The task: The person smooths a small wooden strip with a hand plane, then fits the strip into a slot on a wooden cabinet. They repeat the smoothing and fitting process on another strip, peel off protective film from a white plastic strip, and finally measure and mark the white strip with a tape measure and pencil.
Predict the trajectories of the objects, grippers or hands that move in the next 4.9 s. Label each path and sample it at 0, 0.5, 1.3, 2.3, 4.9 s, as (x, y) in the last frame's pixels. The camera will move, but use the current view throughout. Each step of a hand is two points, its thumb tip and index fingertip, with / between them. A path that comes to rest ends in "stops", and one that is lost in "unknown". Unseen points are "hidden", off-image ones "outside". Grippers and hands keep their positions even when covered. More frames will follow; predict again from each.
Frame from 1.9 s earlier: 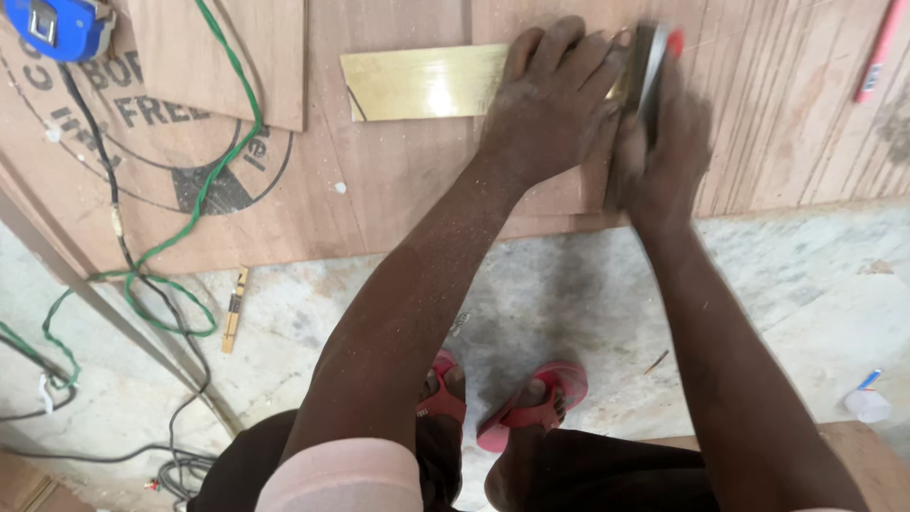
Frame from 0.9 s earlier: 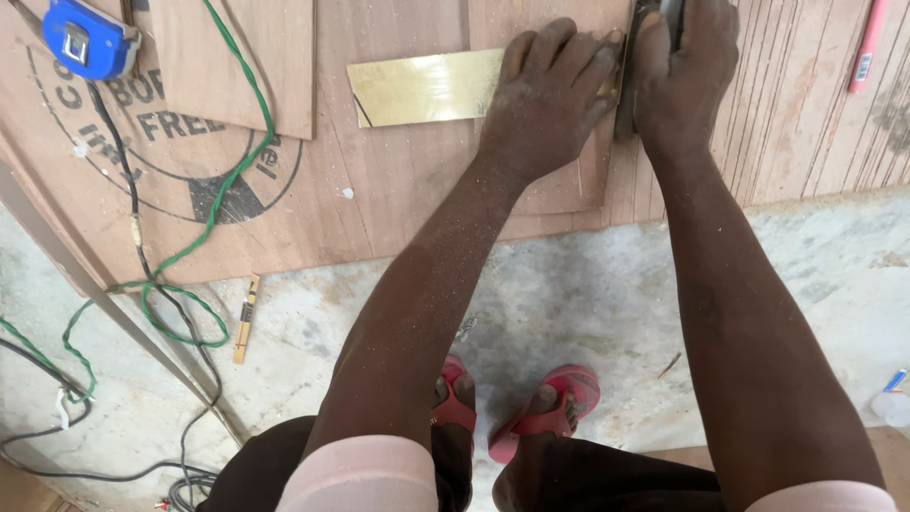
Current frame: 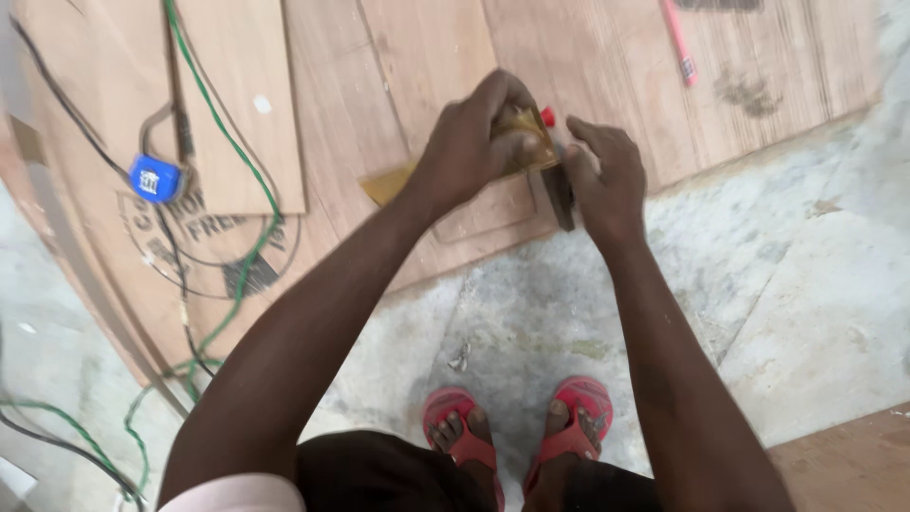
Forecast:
gold-faced wooden strip: (469, 161) (770, 363) outside outside hidden
left hand: (532, 142)/(521, 106) outside outside outside outside
right hand: (569, 145)/(573, 112) (873, 301)/(904, 267) outside outside unknown

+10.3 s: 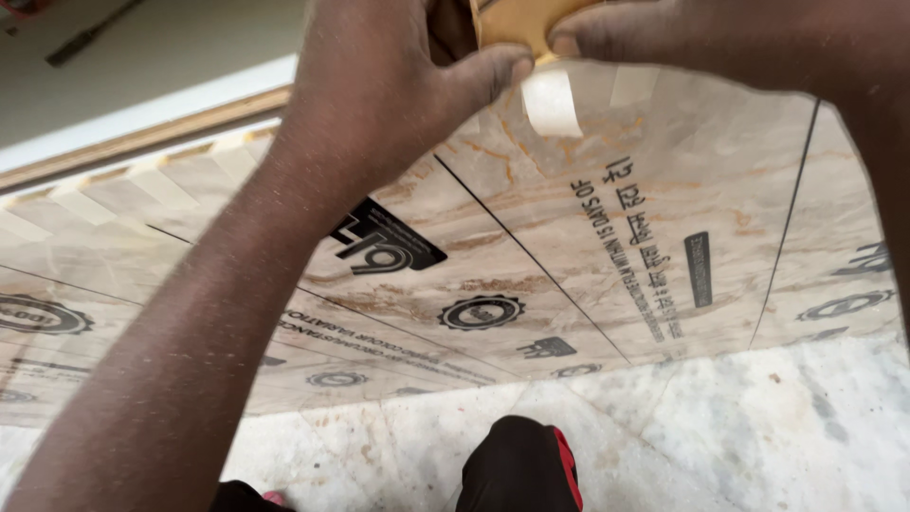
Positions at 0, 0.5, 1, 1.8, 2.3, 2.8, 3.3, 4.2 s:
gold-faced wooden strip: (520, 20) outside outside outside outside outside outside outside
left hand: (500, 75)/(457, 49) (529, 90)/outside (528, 90)/(482, 3) outside outside outside outside outside
right hand: (592, 52)/(622, 12) (576, 83)/outside (601, 95)/outside (582, 57)/outside (607, 23)/outside (512, 105)/outside (514, 106)/outside (591, 107)/outside

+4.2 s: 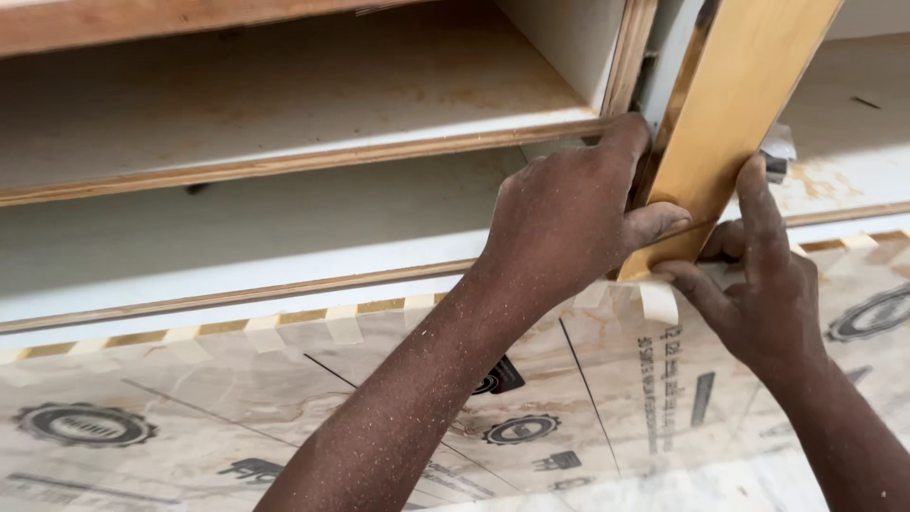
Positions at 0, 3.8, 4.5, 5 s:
gold-faced wooden strip: (739, 92) (640, 257) (280, 466) outside
left hand: (691, 223)/(638, 156) (617, 265)/(599, 245) (655, 246)/(656, 219) outside

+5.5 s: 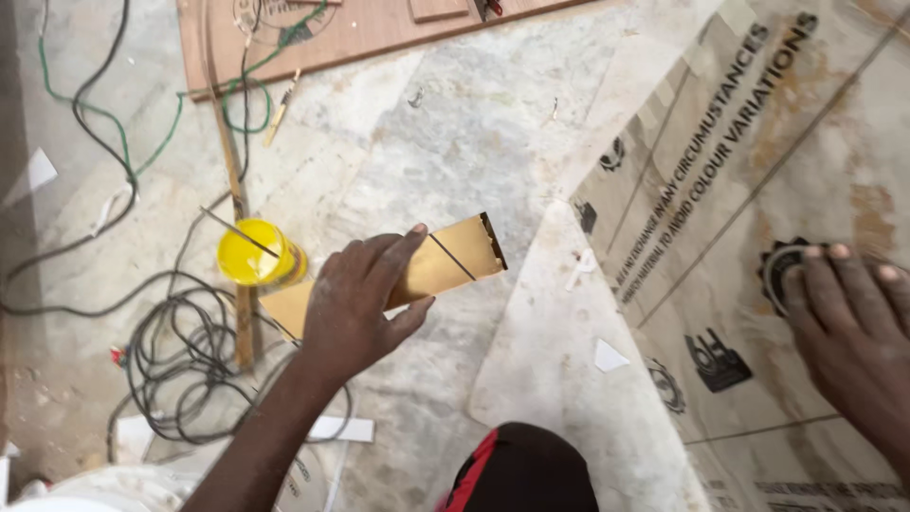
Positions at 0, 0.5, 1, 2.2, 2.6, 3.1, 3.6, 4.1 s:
gold-faced wooden strip: (391, 276) (336, 96) outside outside outside outside outside (413, 4)
hand plane with red knob: (489, 7) (489, 7) (489, 7) outside outside outside outside (475, 1)
left hand: (425, 302)/(417, 228) (384, 114)/(390, 34) outside outside outside outside stops
right hand: (810, 318)/(795, 269) (690, 236)/(685, 216) (558, 5)/outside outside (473, 1)/outside (473, 4)/outside (477, 5)/outside (478, 12)/outside

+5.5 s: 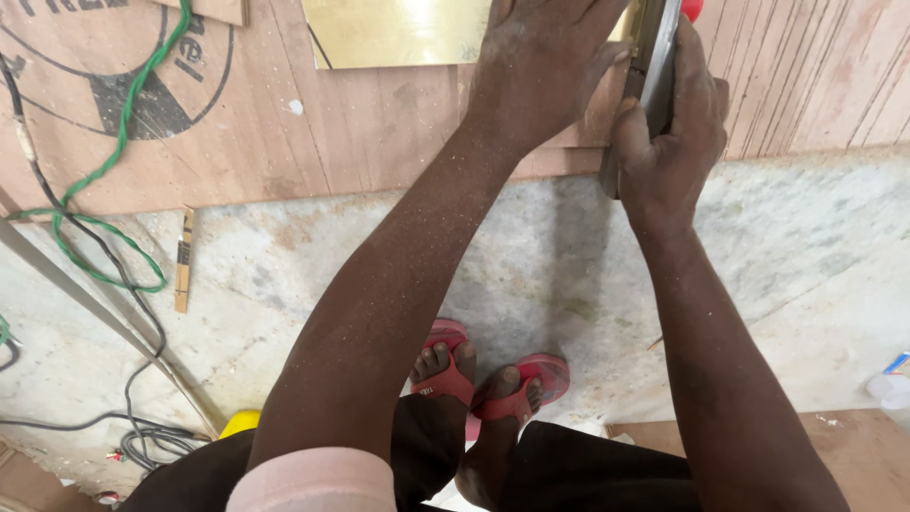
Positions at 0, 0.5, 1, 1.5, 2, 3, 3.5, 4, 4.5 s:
hand plane with red knob: (651, 82) (662, 49) (644, 89) (662, 39) (647, 82) (649, 60) (659, 48) (660, 45) (653, 57)
right hand: (649, 105)/(693, 26) (653, 82)/(695, 0) (639, 107)/(684, 32) (656, 67)/outside (643, 96)/(688, 23) (645, 77)/outside (652, 91)/(696, 13) (647, 79)/outside (653, 86)/outside

